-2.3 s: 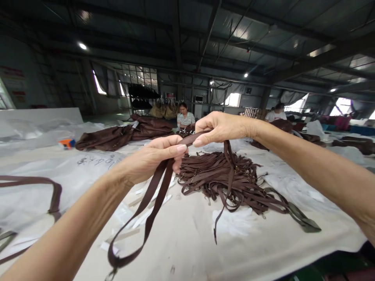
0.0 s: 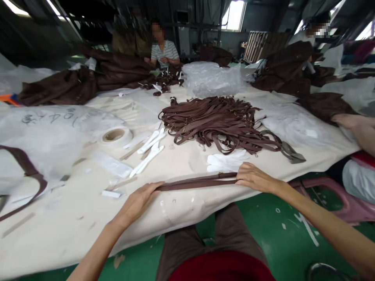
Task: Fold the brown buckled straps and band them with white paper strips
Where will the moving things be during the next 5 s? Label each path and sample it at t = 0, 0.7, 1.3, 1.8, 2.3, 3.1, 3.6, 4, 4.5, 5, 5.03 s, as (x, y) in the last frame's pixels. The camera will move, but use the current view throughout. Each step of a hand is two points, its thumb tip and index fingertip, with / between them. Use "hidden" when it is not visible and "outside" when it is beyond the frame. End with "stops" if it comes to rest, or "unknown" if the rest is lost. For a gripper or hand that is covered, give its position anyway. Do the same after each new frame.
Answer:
brown buckled strap: (199, 182) (191, 186) (199, 192) (179, 190) (169, 192) (170, 186) (173, 177) (173, 173) (178, 174) (187, 170) (187, 169)
left hand: (158, 192)/(162, 185) (159, 191)/(165, 188) (159, 187)/(165, 185) (160, 186)/(166, 186) (161, 187)/(165, 187) (162, 194)/(165, 181) (162, 189)/(164, 187) (171, 180)/(175, 183) (178, 179)/(181, 182) (186, 174)/(190, 174) (187, 173)/(192, 174)
right hand: (236, 183)/(240, 187) (212, 197)/(207, 173) (212, 190)/(209, 198) (188, 188)/(194, 190) (180, 183)/(181, 186) (178, 184)/(179, 184) (189, 177)/(185, 174) (220, 164)/(220, 167) (220, 164)/(220, 167) (214, 163)/(212, 166) (213, 166)/(210, 168)

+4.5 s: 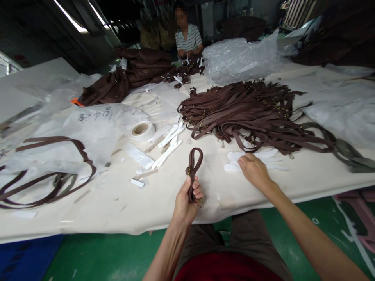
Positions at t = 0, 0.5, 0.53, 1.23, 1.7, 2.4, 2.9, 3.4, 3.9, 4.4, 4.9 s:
brown buckled strap: (193, 172) (202, 168) (202, 167) (180, 174) (205, 178) (207, 178) (218, 185) (212, 180) (207, 179) stops
white paper strip: hidden (231, 157) (230, 158) (211, 185) (206, 188) (206, 193) (219, 206) (213, 196) (206, 193) (200, 184) (201, 183)
left hand: (192, 177)/(196, 179) (200, 172)/(205, 173) (201, 172)/(207, 173) (183, 178)/(189, 178) (198, 192)/(203, 197) (199, 189)/(200, 192) (207, 197)/(204, 170) (205, 189)/(206, 191) (203, 188)/(206, 184) (201, 186)/(198, 181) (200, 186)/(198, 183)
right hand: (241, 162)/(241, 166) (233, 163)/(231, 165) (231, 166)/(229, 167) (209, 185)/(217, 190) (202, 185)/(210, 186) (205, 185)/(209, 191) (212, 190)/(214, 190) (207, 190)/(213, 192) (203, 198)/(208, 203) (202, 186)/(206, 189) (202, 184)/(203, 185)

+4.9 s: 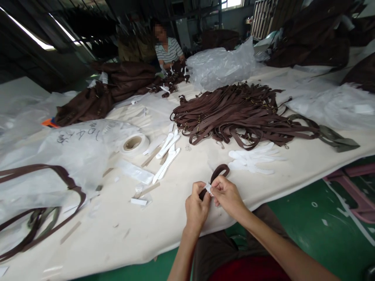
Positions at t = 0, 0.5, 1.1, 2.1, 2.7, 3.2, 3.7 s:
brown buckled strap: (213, 180) (209, 189) (212, 186) (202, 179) (194, 189) (136, 44) hidden
white paper strip: (209, 188) (212, 192) (209, 185) (197, 179) (189, 190) (142, 47) hidden
left hand: (208, 191)/(205, 188) (207, 192)/(204, 190) (209, 191)/(208, 185) (193, 179)/(197, 176) (192, 193)/(190, 192) (147, 102)/(153, 102) (196, 176)/(196, 168)
right hand: (210, 189)/(212, 189) (209, 183)/(207, 186) (200, 172)/(200, 174) (225, 154)/(222, 156) (219, 176)/(218, 180) (220, 173)/(220, 179) (221, 169)/(220, 173)

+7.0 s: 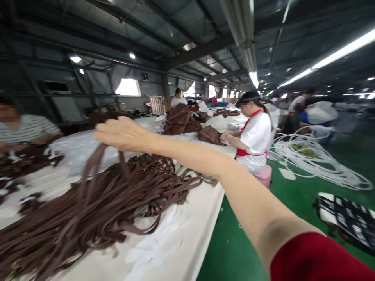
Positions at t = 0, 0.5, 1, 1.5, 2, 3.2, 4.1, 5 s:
brown buckled strap: (97, 160) (65, 139) outside (7, 181) outside outside outside outside

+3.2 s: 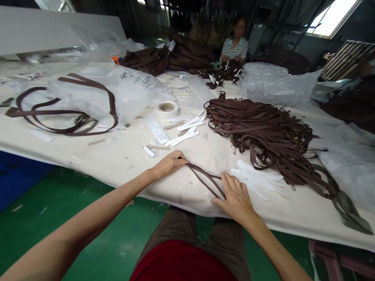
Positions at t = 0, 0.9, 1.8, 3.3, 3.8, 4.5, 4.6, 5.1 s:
brown buckled strap: (206, 180) (201, 180) (192, 169) (199, 164) (199, 154) (201, 160) (203, 162) (214, 177)
white paper strip: hidden hidden hidden (249, 167) (234, 173) (201, 183) (205, 186) (206, 184)
left hand: (186, 165)/(189, 164) (185, 163)/(188, 165) (185, 173)/(190, 163) (190, 170)/(189, 167) (194, 161)/(194, 166) (195, 168)/(197, 173) (195, 169)/(199, 172) (204, 180)/(205, 177)
right hand: (214, 196)/(219, 174) (209, 180)/(211, 187) (199, 169)/(199, 172) (247, 172)/(253, 178) (235, 176)/(237, 178) (203, 184)/(204, 188) (208, 181)/(209, 186) (206, 177)/(209, 183)

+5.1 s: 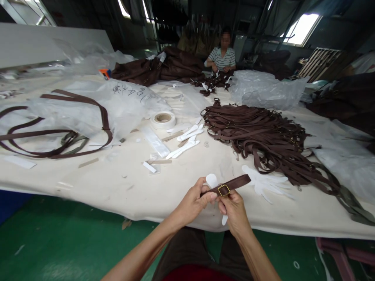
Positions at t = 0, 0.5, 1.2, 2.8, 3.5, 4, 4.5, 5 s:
brown buckled strap: (226, 188) (224, 188) (222, 186) (218, 183) (233, 53) hidden hidden hidden
white paper strip: (218, 197) (219, 203) (216, 193) (215, 180) (237, 41) hidden hidden hidden
left hand: (217, 193)/(215, 188) (215, 191)/(217, 190) (211, 191)/(212, 188) (218, 199)/(223, 197) (194, 181)/(199, 177) (206, 186)/(208, 184) unknown
right hand: (218, 189)/(220, 195) (219, 206)/(219, 215) (218, 193)/(220, 196) (213, 170)/(214, 174) (295, 18)/(288, 19) (286, 171)/(281, 174) (251, 136)/(246, 135) (255, 146)/(251, 148)

